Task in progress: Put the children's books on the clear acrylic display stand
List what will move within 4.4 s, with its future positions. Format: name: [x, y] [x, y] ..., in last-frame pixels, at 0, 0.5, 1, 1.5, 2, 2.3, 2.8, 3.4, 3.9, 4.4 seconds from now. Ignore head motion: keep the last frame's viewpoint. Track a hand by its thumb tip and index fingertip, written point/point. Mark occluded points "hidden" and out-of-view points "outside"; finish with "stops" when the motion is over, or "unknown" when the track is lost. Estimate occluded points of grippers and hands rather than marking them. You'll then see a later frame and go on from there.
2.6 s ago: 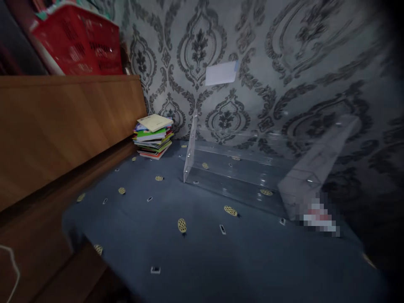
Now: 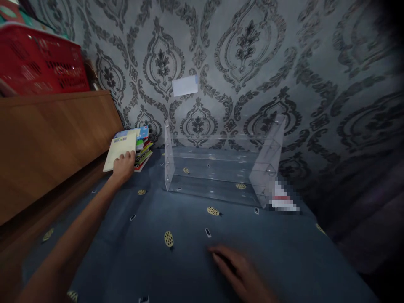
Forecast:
pale yellow book: [121, 151] [124, 166] [139, 188] [139, 191] [141, 199] [142, 203] [156, 229] [214, 270] [230, 279] [229, 279]
left hand: [130, 160]/[134, 154] [137, 178]/[140, 169] [135, 178]/[133, 175] [129, 177]/[126, 177] [130, 182]/[128, 183] [131, 186]/[129, 187] [145, 202]/[145, 202] [210, 213]/[206, 216] [220, 219]/[218, 218] [214, 216]/[211, 216]
right hand: [215, 256]/[204, 251] [213, 255]/[204, 252] [213, 256]/[204, 252] [213, 255]/[203, 254] [213, 256]/[203, 253] [222, 251]/[213, 248] [239, 237]/[231, 227] [249, 231]/[238, 224] [251, 238]/[241, 225] [247, 246]/[237, 234]

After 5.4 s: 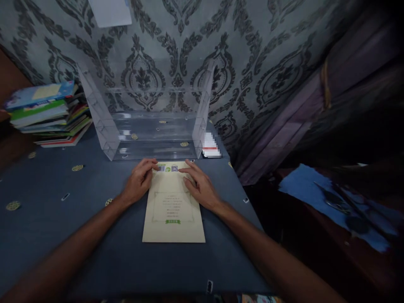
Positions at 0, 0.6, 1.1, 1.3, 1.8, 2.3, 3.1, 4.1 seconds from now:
pale yellow book: [172, 197] [174, 197] [174, 196] [175, 193] stops
left hand: [151, 169]/[158, 172] [159, 178]/[165, 176] [158, 174]/[165, 170] [159, 171]/[166, 168] [158, 166]/[165, 167] [157, 171]/[161, 172] [183, 208]/[183, 209] [217, 285]/[227, 273]
right hand: [185, 179]/[177, 171] [184, 179]/[178, 174] [184, 176]/[177, 170] [184, 173]/[177, 168] [186, 172]/[178, 165] [187, 174]/[182, 168] [166, 168]/[157, 165] [158, 240]/[143, 209]

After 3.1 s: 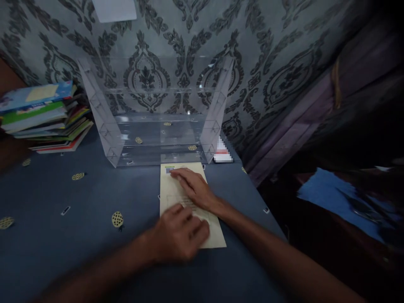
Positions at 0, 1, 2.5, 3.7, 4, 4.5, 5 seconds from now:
left hand: [203, 226]/[202, 226] outside/[253, 298] [248, 301]/[253, 275] [201, 230]/[223, 244] [180, 229]/[201, 241] [161, 212]/[175, 221] [163, 172]/[169, 170]
right hand: [178, 176]/[167, 173] [173, 262]/[154, 225] [198, 179]/[191, 168] stops

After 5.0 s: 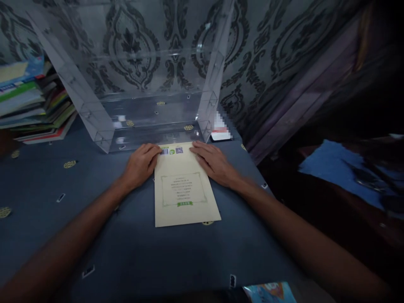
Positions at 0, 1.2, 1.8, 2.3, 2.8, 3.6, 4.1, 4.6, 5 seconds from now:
pale yellow book: [181, 180] [180, 180] [181, 181] [180, 179] [180, 178] [183, 179] [181, 178] [180, 183] [175, 189]
left hand: [157, 155]/[163, 153] [156, 156]/[162, 155] [156, 157]/[163, 153] [171, 173]/[174, 164] [198, 227]/[203, 194] [194, 219]/[210, 203] [193, 218]/[219, 205] [195, 230]/[225, 218] [194, 243]/[207, 228]
right hand: [197, 158]/[187, 151] [164, 225]/[153, 222] [190, 159]/[186, 149] [192, 157]/[187, 148] [193, 158]/[188, 148] [195, 161]/[188, 153] [198, 160]/[189, 156] [199, 160]/[189, 156] [198, 159]/[192, 153]

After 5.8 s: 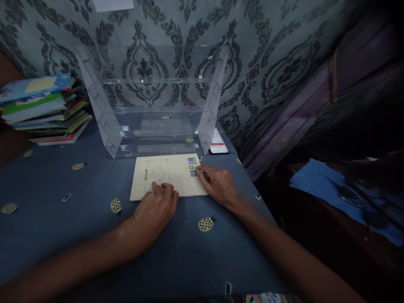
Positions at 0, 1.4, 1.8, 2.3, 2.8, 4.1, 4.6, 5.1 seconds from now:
left hand: [163, 199]/[167, 195] [146, 171]/[156, 165] [146, 171]/[157, 163] [136, 173]/[144, 164] [144, 190]/[148, 183] [189, 159]/[195, 157] [194, 175]/[203, 178] [193, 191]/[210, 191]
right hand: [198, 172]/[195, 171] [190, 169]/[185, 159] [190, 169]/[185, 159] [190, 168]/[185, 159] [195, 168]/[186, 162] [203, 197]/[200, 180] [204, 193]/[205, 170] [205, 192]/[203, 174]

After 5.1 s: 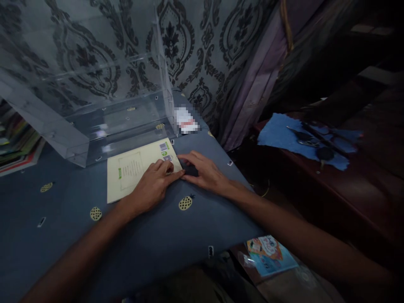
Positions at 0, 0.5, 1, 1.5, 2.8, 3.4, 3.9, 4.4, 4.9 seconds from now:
left hand: [168, 177]/[185, 172] [161, 192]/[171, 180] [105, 201]/[122, 192] [97, 182]/[113, 172] [169, 186]/[177, 178] [170, 177]/[171, 168] [170, 176]/[170, 168] [168, 174]/[170, 170] [169, 176]/[170, 170]
right hand: [181, 175]/[174, 158] [181, 176]/[174, 169] [180, 176]/[173, 172] [179, 176]/[172, 171] [184, 171]/[175, 170] [187, 165]/[176, 157] [189, 164]/[178, 154] [189, 163]/[179, 153] [188, 165]/[178, 157]

